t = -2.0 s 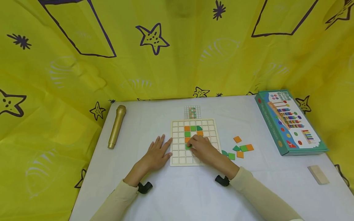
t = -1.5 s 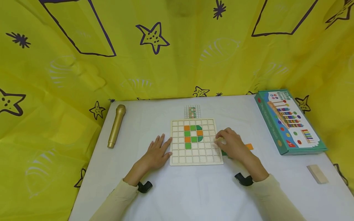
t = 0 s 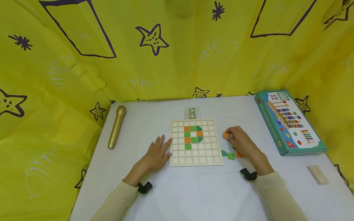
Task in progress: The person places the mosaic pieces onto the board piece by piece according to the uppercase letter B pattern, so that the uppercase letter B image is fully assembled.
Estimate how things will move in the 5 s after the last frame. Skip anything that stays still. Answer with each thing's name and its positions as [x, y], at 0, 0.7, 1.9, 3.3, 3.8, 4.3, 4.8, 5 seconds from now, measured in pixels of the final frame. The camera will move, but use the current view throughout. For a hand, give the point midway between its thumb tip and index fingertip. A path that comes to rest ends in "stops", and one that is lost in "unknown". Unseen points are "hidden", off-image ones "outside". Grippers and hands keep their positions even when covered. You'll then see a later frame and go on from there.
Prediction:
orange square tile: [226, 135] [197, 145] stops
teal quarter-circle tile: [234, 149] [234, 149] hidden [237, 139] [234, 137] [222, 140] [202, 146] [201, 146]
right hand: [228, 136] [199, 147] [222, 145] [239, 140] [235, 138] [223, 140] [204, 147] [203, 148]

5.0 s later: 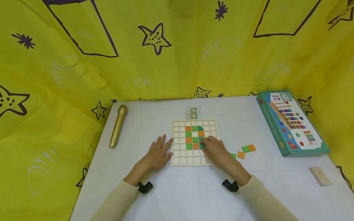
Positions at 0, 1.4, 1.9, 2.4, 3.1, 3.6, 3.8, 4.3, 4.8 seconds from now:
orange square tile: [252, 148] [252, 148] [251, 146] [249, 141] [215, 141] [191, 153] stops
right hand: [204, 148] [252, 148] [254, 148] [252, 141] [217, 142] [193, 156] [192, 156] [193, 157] [227, 152]

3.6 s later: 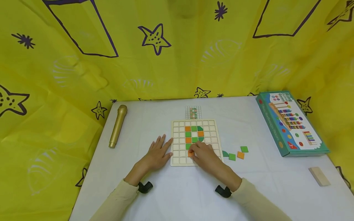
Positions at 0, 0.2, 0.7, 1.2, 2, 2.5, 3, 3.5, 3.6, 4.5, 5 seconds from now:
green square tile: [232, 157] [232, 157] [232, 157] [231, 152] [228, 144] [227, 144] [209, 150] [202, 153] stops
right hand: [193, 156] [192, 156] [193, 157] [227, 152] [231, 146] [228, 145] [211, 151] [206, 156] [206, 156] [248, 148] [241, 146]

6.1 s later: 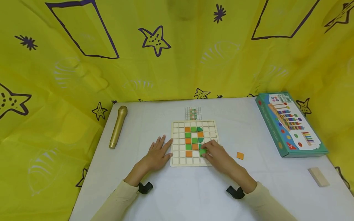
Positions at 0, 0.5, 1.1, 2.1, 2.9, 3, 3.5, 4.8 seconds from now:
green square tile: [203, 151] [189, 160] stops
orange square tile: [240, 156] [240, 156] [240, 156] [239, 155] [208, 157] [203, 159] [196, 160] [196, 160]
right hand: [205, 153] [193, 163] [197, 162] [242, 157] [211, 159] [206, 161] [200, 164] [232, 154]

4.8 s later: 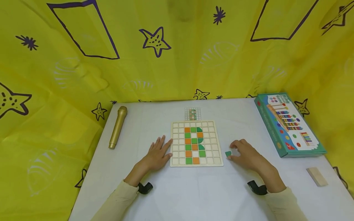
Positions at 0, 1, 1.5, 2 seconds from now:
teal quarter-circle tile: [228, 153] [226, 152] [207, 161] hidden
right hand: [232, 154] [227, 154] [209, 163] unknown

